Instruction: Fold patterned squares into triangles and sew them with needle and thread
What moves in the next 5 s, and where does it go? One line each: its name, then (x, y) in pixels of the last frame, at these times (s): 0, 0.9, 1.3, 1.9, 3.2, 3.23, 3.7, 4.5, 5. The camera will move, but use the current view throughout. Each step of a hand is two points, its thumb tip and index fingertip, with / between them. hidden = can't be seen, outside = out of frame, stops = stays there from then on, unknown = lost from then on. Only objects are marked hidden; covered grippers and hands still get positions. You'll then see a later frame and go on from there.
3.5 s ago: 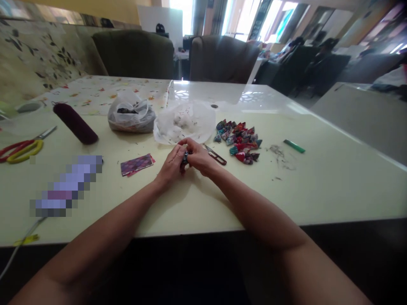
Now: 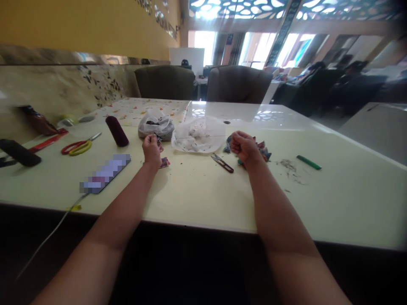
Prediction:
dark blue patterned fabric piece: (158, 141) (117, 212) (107, 243) (135, 247) (187, 154) stops
sewing needle with thread: hidden (267, 216) (254, 221) (233, 230) (191, 154) (191, 153) (192, 149) stops
left hand: (156, 133)/(155, 139) (115, 200)/(117, 209) (106, 231)/(110, 237) (132, 238)/(136, 237) (189, 147)/(187, 151) (188, 147)/(187, 150) (185, 149)/(186, 150) stops
right hand: (230, 135)/(238, 140) (273, 211)/(277, 205) (281, 246)/(280, 243) (230, 230)/(235, 238) (190, 155)/(192, 156) (191, 155)/(193, 156) (194, 150)/(192, 149) (193, 152)/(189, 152) (193, 153)/(188, 150)

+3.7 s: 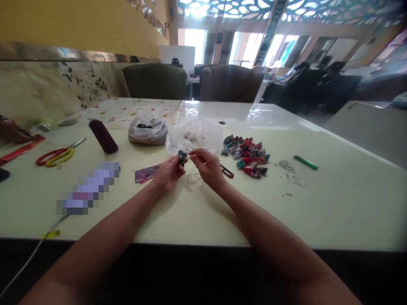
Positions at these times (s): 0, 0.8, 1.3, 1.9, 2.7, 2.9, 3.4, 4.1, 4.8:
dark blue patterned fabric piece: (182, 158) (184, 159) (183, 159) (184, 161) (192, 161) (194, 163) (195, 164) (195, 166) (191, 171)
sewing needle with thread: (189, 155) (188, 156) (187, 156) (187, 157) (194, 158) stops
left hand: (181, 155)/(183, 156) (184, 156)/(184, 157) (182, 157)/(184, 157) (182, 156)/(184, 158) (186, 158)/(186, 153) (188, 160)/(189, 156) (188, 161)/(191, 154) (192, 163)/(191, 162) (192, 171)/(188, 172)
right hand: (192, 157)/(189, 156) (191, 159)/(186, 158) (190, 159)/(185, 157) (188, 161)/(185, 161) (196, 160)/(196, 160) (197, 162)/(197, 161) (197, 161)/(197, 161) (197, 162)/(197, 161) (192, 170)/(197, 171)

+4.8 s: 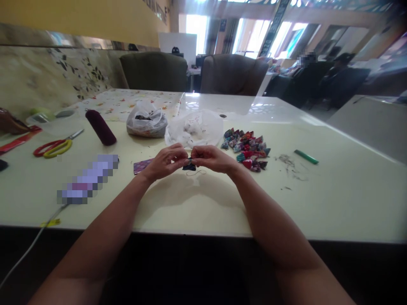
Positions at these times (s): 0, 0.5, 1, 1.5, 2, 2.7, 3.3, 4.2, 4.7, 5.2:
dark blue patterned fabric piece: (189, 164) (186, 155) (186, 154) (188, 157) (187, 153) (187, 154) (193, 160) (187, 162) stops
sewing needle with thread: (193, 153) (192, 152) (191, 150) (191, 153) (192, 150) (192, 150) (194, 158) (189, 158) (191, 159) (191, 161)
left hand: (190, 163)/(187, 164) (185, 154)/(180, 157) (184, 154)/(180, 156) (186, 156)/(182, 157) (185, 153)/(181, 157) (187, 155)/(182, 159) (193, 161)/(188, 166) (189, 158)/(188, 157) stops
right hand: (190, 162)/(196, 163) (192, 154)/(192, 151) (192, 152)/(189, 149) (194, 152)/(192, 155) (193, 150)/(192, 147) (194, 149)/(193, 149) (196, 157)/(195, 160) (191, 157)/(191, 159) (194, 158)/(193, 157) (195, 160)/(193, 163)

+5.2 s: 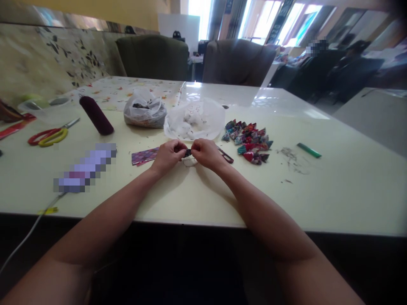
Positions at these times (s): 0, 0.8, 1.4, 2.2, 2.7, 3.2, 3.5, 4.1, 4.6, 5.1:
right hand: (195, 151)/(192, 154) (194, 154)/(192, 156) (194, 155)/(192, 158) (187, 159)/(186, 153) (193, 155)/(190, 155) (192, 155)/(189, 154) (191, 155)/(187, 153) (188, 148)/(190, 150) (187, 151)/(191, 151) (191, 152)/(192, 150)

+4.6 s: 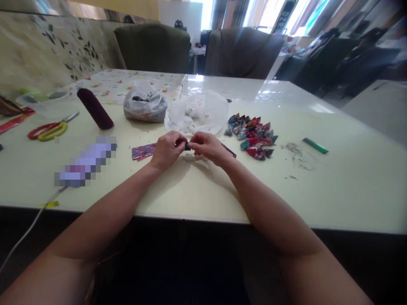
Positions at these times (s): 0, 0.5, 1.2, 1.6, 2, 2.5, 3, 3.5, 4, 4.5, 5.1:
right hand: (188, 145)/(192, 145) (192, 147)/(193, 144) (197, 145)/(198, 141) (198, 147)/(197, 143) (198, 147)/(195, 143) (192, 143)/(191, 143) (189, 141)/(188, 141) (193, 141)/(195, 144) (190, 141)/(193, 145) (190, 141)/(193, 144) (190, 145)/(191, 144)

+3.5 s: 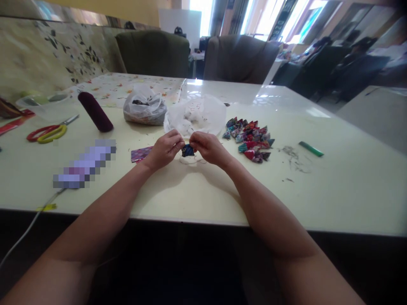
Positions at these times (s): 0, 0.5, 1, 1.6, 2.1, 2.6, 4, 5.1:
sewing needle with thread: (190, 156) (191, 156) (192, 157) (191, 158) (191, 157) (192, 154) (189, 147) hidden
left hand: (185, 143)/(181, 148) (188, 145)/(179, 147) (189, 146)/(188, 144) (189, 146)/(184, 148) (190, 148)/(185, 150) (187, 146)/(186, 149) (184, 143)/(181, 141) (182, 147)/(184, 148)

